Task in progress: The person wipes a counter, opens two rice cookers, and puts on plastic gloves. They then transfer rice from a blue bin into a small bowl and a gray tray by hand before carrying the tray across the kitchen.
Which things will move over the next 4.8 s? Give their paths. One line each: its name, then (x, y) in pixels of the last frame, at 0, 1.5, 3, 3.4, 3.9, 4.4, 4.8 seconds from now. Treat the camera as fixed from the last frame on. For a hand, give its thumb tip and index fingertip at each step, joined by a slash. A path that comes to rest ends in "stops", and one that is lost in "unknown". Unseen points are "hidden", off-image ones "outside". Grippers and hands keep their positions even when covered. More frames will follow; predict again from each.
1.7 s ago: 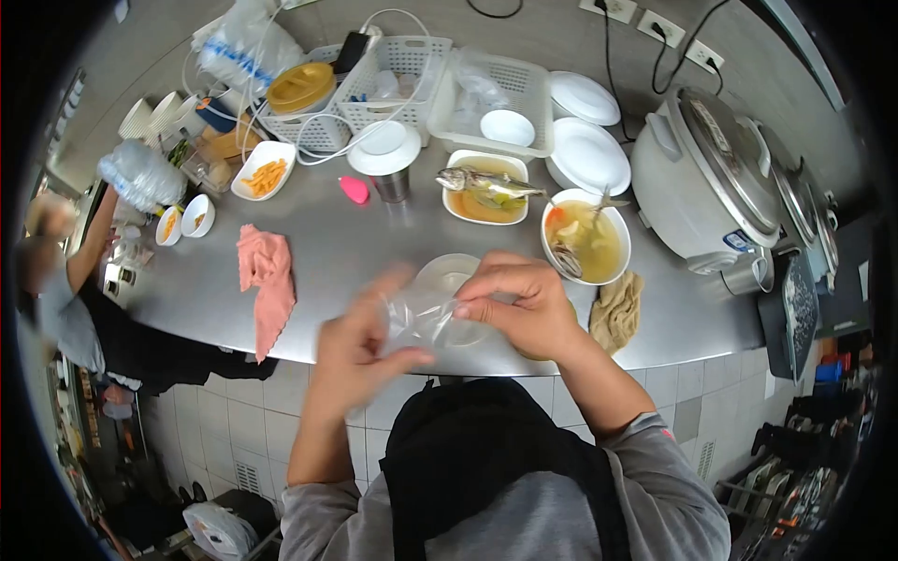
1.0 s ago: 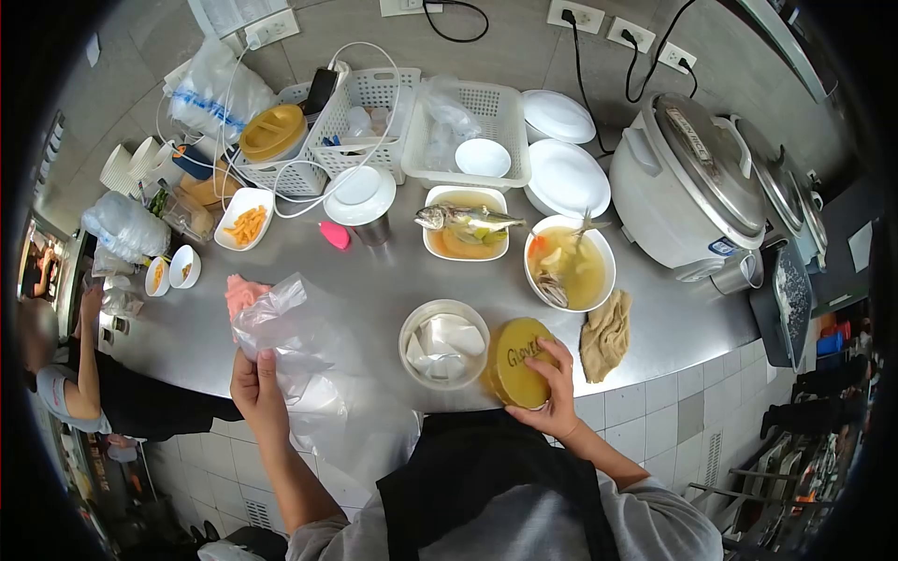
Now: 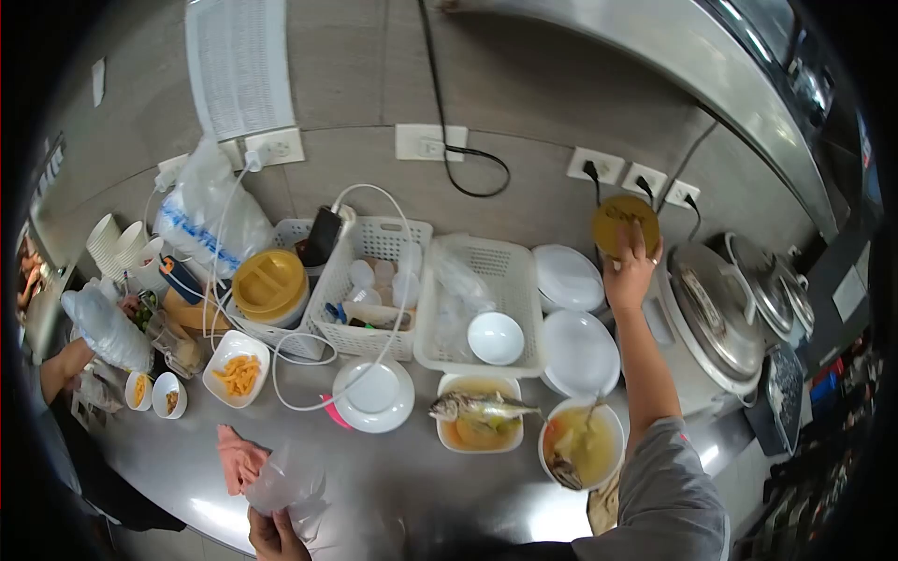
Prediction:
yellow lid labelled Gloves: (624, 226) hidden hidden hidden hidden (622, 266) (622, 266)
round white glove tub: (617, 247) hidden hidden hidden hidden (621, 290) (621, 290)
clear plastic gloves: (297, 494) (701, 534) (745, 513) (758, 507) (684, 527) outside outside
round white bowl of fish soup: (582, 443) (582, 443) (582, 443) (582, 443) (582, 443) (573, 452) (532, 501)
left hand: (283, 507)/(268, 489) (701, 525)/(698, 526) (745, 505)/(743, 502) (771, 498)/(777, 483) (676, 524)/(666, 527) outside outside
right hand: (613, 261)/(622, 230) (734, 522)/(711, 525) (756, 504)/(755, 507) (770, 497)/(770, 501) (713, 456)/(709, 450) (610, 450)/(595, 436) (576, 496)/(560, 479)

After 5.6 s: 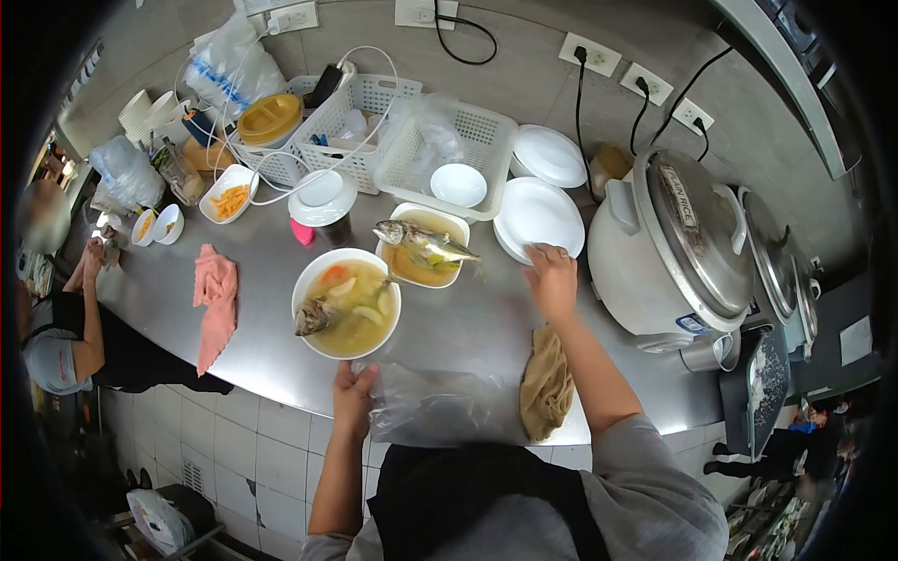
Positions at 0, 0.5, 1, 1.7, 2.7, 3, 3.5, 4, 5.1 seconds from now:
clear plastic gloves: (438, 404) (423, 405) (421, 407) (419, 404) (412, 401) (410, 403) (414, 400) (416, 401) (430, 407)
white cover plate: (549, 154) (549, 154) (549, 154) (545, 154) (569, 147) (559, 157) (547, 153) stops
left hand: (376, 367)/(365, 346) (368, 373)/(353, 357) (362, 380)/(344, 363) (366, 384)/(354, 363) (363, 382)/(352, 363) (364, 382)/(351, 364) (363, 383)/(352, 364) (365, 385)/(356, 364) (384, 392)/(372, 369)
right hand: (529, 266)/(530, 248) (555, 236)/(552, 226) (545, 267)/(541, 256) (562, 198)/(575, 183) (601, 168)/(597, 163) (594, 173)/(594, 174) (571, 167)/(575, 184) (565, 249)/(563, 254) (575, 253)/(581, 254)

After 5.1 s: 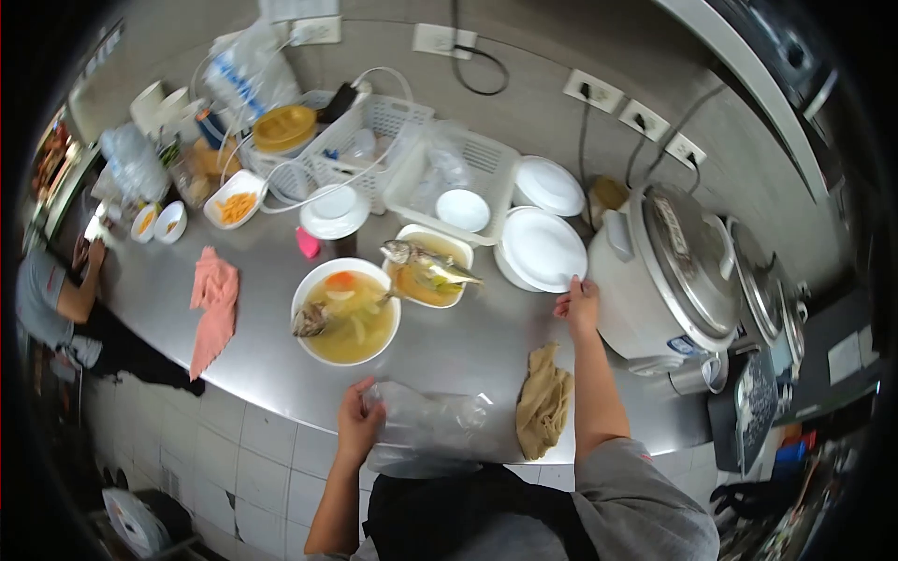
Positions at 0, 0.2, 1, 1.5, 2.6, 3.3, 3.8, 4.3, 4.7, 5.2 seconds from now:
clear plastic gloves: (429, 424) (471, 415) (660, 521) (699, 552) (772, 468) (781, 490) (760, 521) (767, 510) (775, 477) (787, 444)
left hand: (384, 407)/(372, 384) (447, 418)/(441, 387) (675, 506)/(675, 501) (713, 540)/(709, 535) (779, 456)/(777, 455) (789, 478)/(782, 480) (761, 539)/(763, 537) (762, 517)/(763, 513) (770, 486)/(770, 484) (783, 459)/(782, 458)
right hand: (572, 279)/(577, 281) (539, 362)/(540, 362) (678, 525)/(677, 524) (711, 548)/(720, 542) (779, 459)/(770, 470) (781, 503)/(775, 503) (752, 529)/(754, 531) (766, 515)/(759, 512) (779, 478)/(777, 476) (794, 446)/(789, 439)

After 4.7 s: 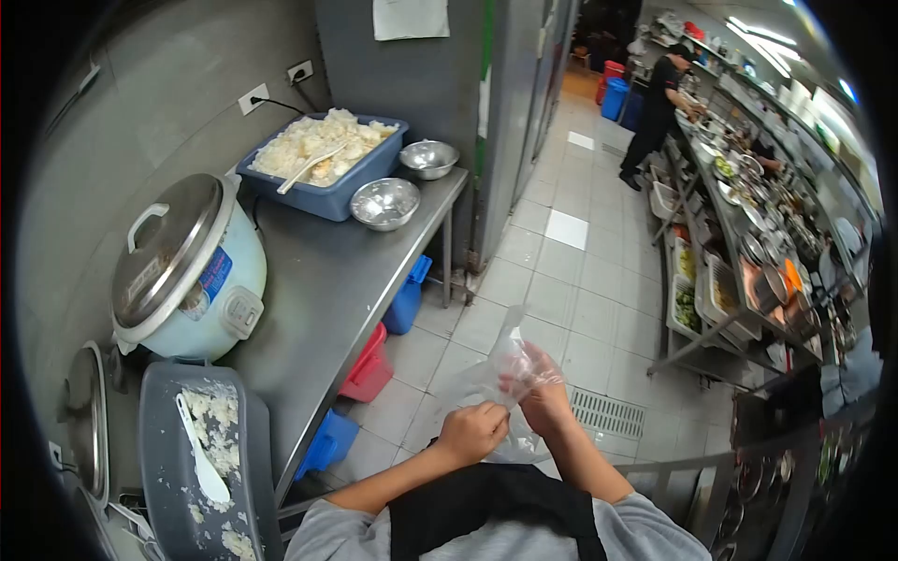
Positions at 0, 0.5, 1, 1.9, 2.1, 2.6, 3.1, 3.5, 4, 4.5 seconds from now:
clear plastic gloves: (498, 381) (475, 236) (378, 182) (332, 184) (351, 188) (348, 285) (297, 359) (240, 400) outside outside
left hand: (505, 420)/(497, 422) (505, 269)/(500, 271) (423, 206)/(414, 212) (389, 196)/(381, 195) (415, 198)/(413, 198) (313, 292)/(290, 304) (304, 399)/(286, 397) (291, 483)/(276, 473) outside outside
right hand: (516, 366)/(520, 345) (508, 199)/(475, 217) (402, 162)/(378, 174) (347, 156)/(308, 194) (342, 150)/(300, 191) (335, 294)/(305, 311) (290, 320)/(269, 324) (256, 377)/(257, 366) outside outside

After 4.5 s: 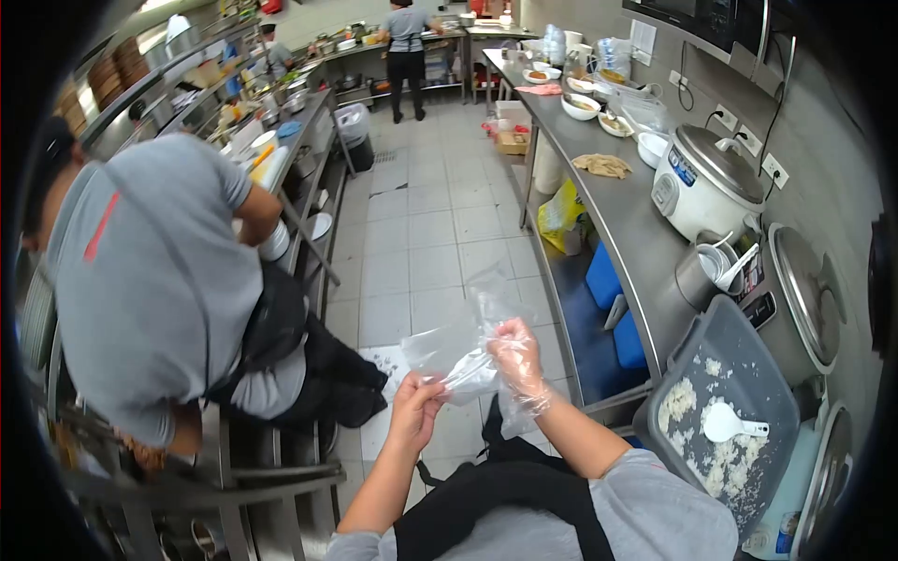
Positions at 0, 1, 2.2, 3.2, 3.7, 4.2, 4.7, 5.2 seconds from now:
clear plastic gloves: (460, 351) (631, 185) (687, 429) outside hidden hidden hidden hidden
left hand: (439, 381)/(429, 371) (592, 158)/(592, 155) (673, 380)/(676, 381) outside unknown
right hand: (490, 341)/(497, 333) (638, 192)/(646, 193) (632, 468)/(627, 496) outside unknown

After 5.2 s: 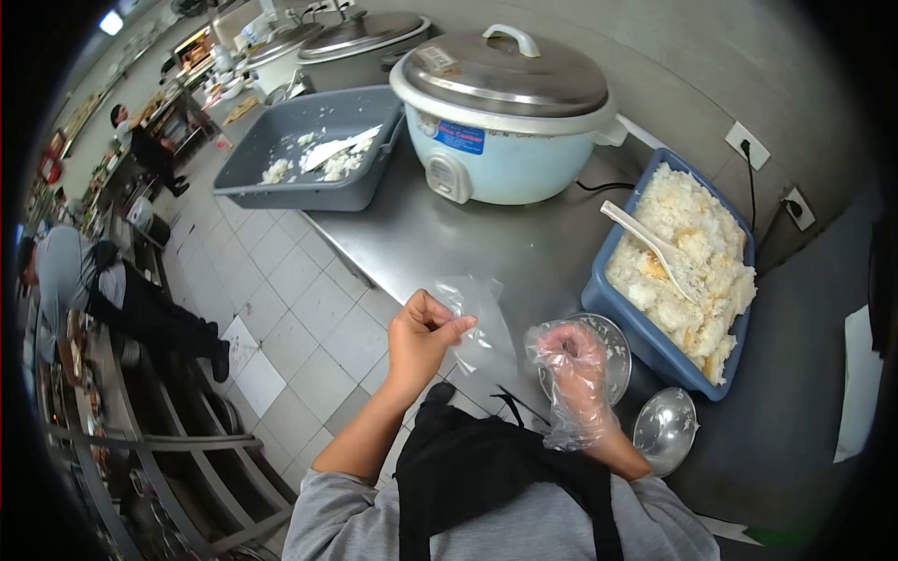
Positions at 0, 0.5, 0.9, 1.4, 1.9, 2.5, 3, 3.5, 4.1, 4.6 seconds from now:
clear plastic gloves: (477, 325) (493, 331) (483, 340) (479, 337) (492, 349) (491, 348) (476, 329) (490, 290) (454, 315) (443, 278)
left hand: (467, 318)/(457, 319) (482, 318)/(482, 305) (486, 323)/(479, 330) (476, 337)/(474, 332) (490, 364)/(479, 338) (493, 348)/(476, 346) (489, 374)/(492, 376) (476, 355)/(477, 311) (437, 321)/(441, 294) (395, 282)/(455, 269)
right hand: (539, 346)/(545, 342) (520, 350)/(525, 338) (490, 358)/(500, 358) (487, 368)/(500, 367) (491, 373)/(494, 355) (518, 353)/(518, 357) (510, 341)/(520, 346) (492, 360)/(479, 350) (472, 365)/(455, 355) (458, 372)/(436, 357)

